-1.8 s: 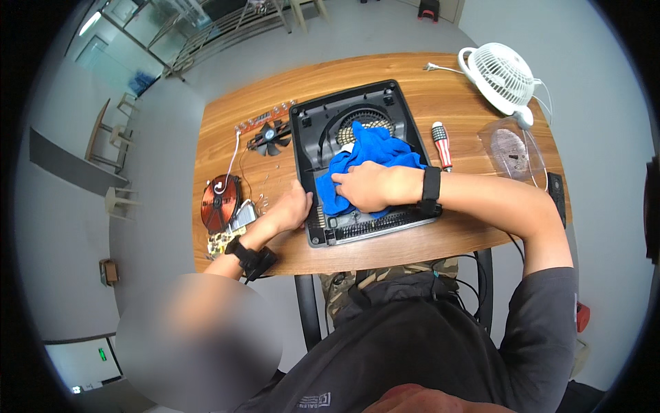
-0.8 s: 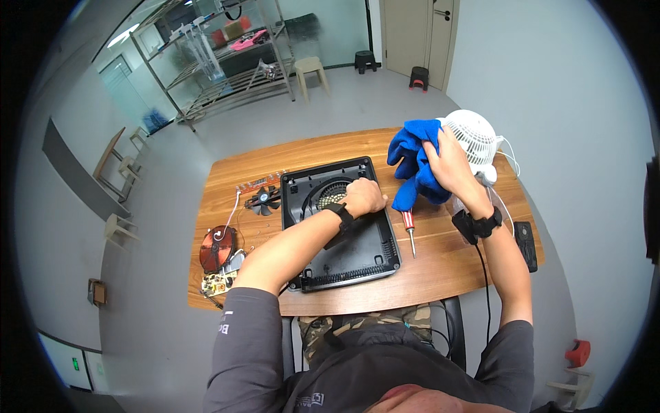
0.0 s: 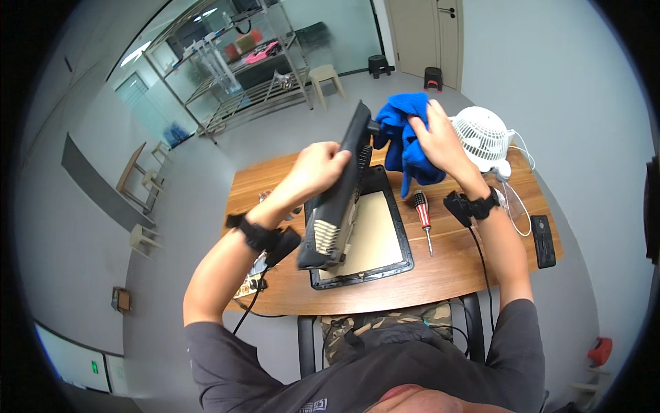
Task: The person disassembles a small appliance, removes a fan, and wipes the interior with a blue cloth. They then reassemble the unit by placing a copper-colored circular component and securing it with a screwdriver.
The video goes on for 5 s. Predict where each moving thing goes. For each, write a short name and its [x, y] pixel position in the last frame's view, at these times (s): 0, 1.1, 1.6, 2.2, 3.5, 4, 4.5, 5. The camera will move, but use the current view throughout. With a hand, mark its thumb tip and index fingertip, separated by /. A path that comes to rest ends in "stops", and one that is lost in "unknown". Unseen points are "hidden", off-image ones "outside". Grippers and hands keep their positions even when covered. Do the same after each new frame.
blue cloth: [407, 139] [384, 117] [369, 177] [367, 195] [345, 181] [356, 178] [354, 200] [345, 188]
black vented plastic housing: [340, 191] [350, 215] [351, 230] stops
left hand: [347, 153]/[341, 164] [303, 181]/[317, 183] [308, 213]/[316, 213] [330, 243]/[311, 215] [338, 293]/[341, 233] stops
right hand: [413, 117]/[412, 108] [386, 104]/[384, 92] [374, 186]/[376, 170] [360, 225]/[359, 210] [327, 187]/[331, 183] [336, 196]/[337, 190] [355, 230]/[349, 223] [323, 212]/[322, 206]

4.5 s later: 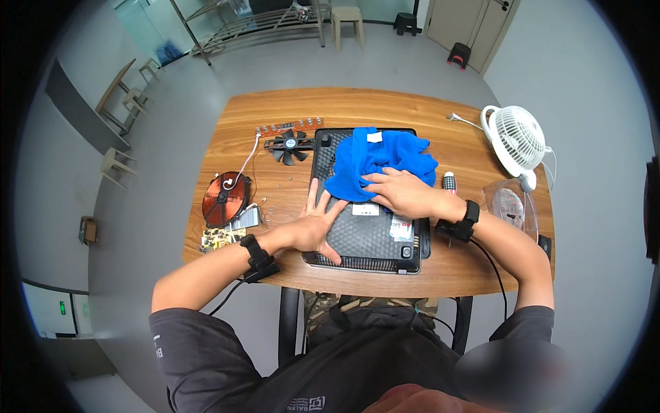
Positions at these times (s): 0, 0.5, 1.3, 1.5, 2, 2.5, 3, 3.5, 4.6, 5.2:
blue cloth: [379, 163] [368, 145] [360, 147] [358, 145] [353, 143] [407, 134] [403, 130] [403, 157] [369, 201] [362, 153]
left hand: [334, 266]/[347, 197] [335, 264]/[349, 195] [335, 267]/[347, 197] [334, 268]/[348, 198] [333, 267]/[348, 197] [333, 268]/[350, 198] [341, 263]/[354, 193] [341, 263]/[354, 193] [341, 269]/[357, 215] [347, 262]/[355, 212]
right hand: [374, 199]/[366, 189] [336, 166]/[334, 159] [322, 165]/[313, 149] [313, 163]/[312, 154] [344, 161]/[342, 154] [403, 161]/[400, 147] [404, 152]/[397, 142] [397, 202]/[391, 190] [365, 252]/[352, 243] [336, 176]/[330, 162]

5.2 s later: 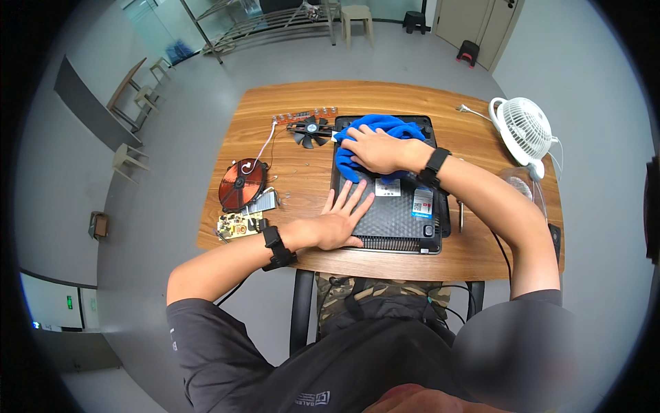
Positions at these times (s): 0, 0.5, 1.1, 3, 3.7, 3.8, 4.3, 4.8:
blue cloth: [376, 139] [340, 149] [355, 148] [398, 217] [440, 167] [448, 154] [509, 118] [507, 147]
left hand: [362, 246]/[371, 196] [362, 245]/[370, 199] [360, 243]/[370, 203] [340, 196]/[359, 164] stops
right hand: [352, 161]/[346, 149] [336, 202]/[324, 200] [362, 175]/[349, 176] [420, 277]/[420, 272] [449, 210]/[443, 207] [445, 196]/[440, 194] [500, 143]/[495, 145] [477, 154]/[471, 141]

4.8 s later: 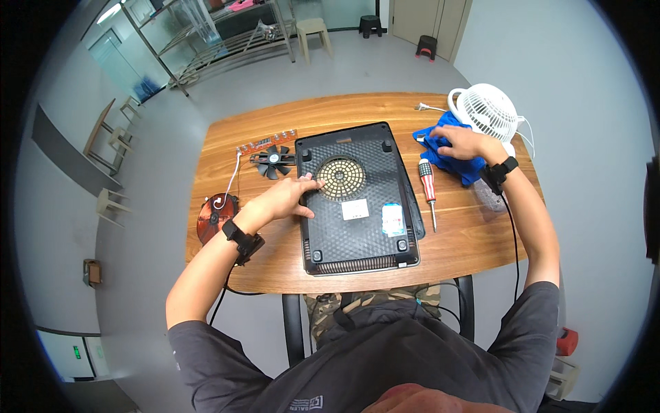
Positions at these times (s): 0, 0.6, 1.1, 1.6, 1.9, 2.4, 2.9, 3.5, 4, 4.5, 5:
blue cloth: [452, 148] [496, 160] stops
black vented plastic housing: [355, 200] [357, 199] [356, 201] [328, 200] [319, 196] [311, 193] [353, 163] [370, 159] [346, 156] [354, 174] [357, 189]
left hand: [310, 218]/[323, 181] [311, 217]/[325, 180] [315, 198]/[317, 174] [373, 150]/[331, 125] [369, 158]/[318, 135] [343, 147]/[300, 157] [383, 105]/[334, 115] [386, 101]/[351, 119] [301, 105]/[297, 115] [295, 150]/[302, 152] [299, 178]/[302, 175]
right hand: [441, 151]/[434, 138] [391, 153]/[382, 139] [385, 141]/[379, 129] [347, 113]/[344, 105] [328, 108]/[329, 100] [300, 103]/[303, 92] [330, 58]/[334, 47] [342, 63]/[345, 58] [381, 76]/[383, 77] [397, 145]/[411, 151] [400, 165]/[409, 169]

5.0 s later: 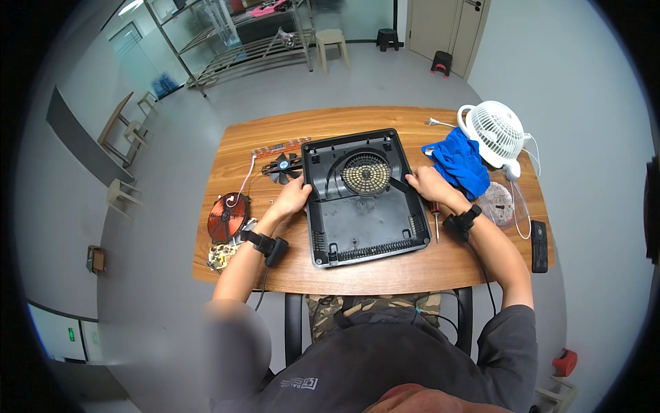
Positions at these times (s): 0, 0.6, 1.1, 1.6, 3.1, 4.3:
yellow circuit board with heat sink: [226, 253] [226, 253] [226, 253] [226, 253] [226, 253] [240, 252]
left hand: [309, 184]/[313, 182] [318, 185]/[312, 184] [323, 179]/[318, 179] [323, 179]/[316, 179] [323, 179]/[317, 178] [241, 273]/[222, 255]
right hand: [407, 177]/[415, 182] [412, 179]/[422, 188] [418, 182]/[426, 186] [417, 182]/[426, 187] [416, 181]/[424, 186] [258, 202]/[276, 194]

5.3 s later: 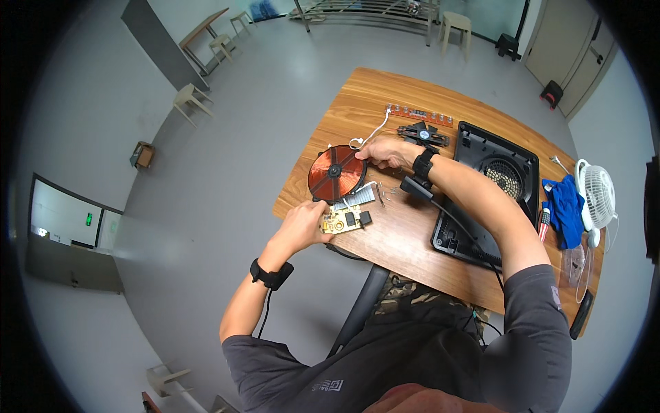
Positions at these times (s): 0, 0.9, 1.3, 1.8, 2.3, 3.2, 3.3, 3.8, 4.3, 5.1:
yellow circuit board with heat sink: [346, 216] [423, 199] [492, 215] [489, 226] [488, 228] [483, 224] stops
round copper induction coil: [336, 172] [454, 127] [532, 168] [512, 177] [509, 183] [512, 184] [510, 183] [509, 187] [505, 188] [502, 181]
left hand: [330, 234]/[325, 211] [403, 220]/[399, 196] [473, 227]/[476, 204] [472, 236]/[476, 212] [472, 230]/[471, 215] [490, 183]/[494, 183] [493, 185]/[496, 179] [498, 184]/[500, 171] [497, 188]/[498, 175] [471, 205]/[469, 206]
right hand: [357, 154]/[361, 156] [488, 122]/[484, 128] [554, 171]/[551, 176] [536, 177]/[533, 180] [533, 179]/[532, 183] [537, 177]/[538, 182] [536, 177]/[538, 182] [535, 178]/[537, 183] [532, 177]/[534, 182] [526, 175]/[525, 180]

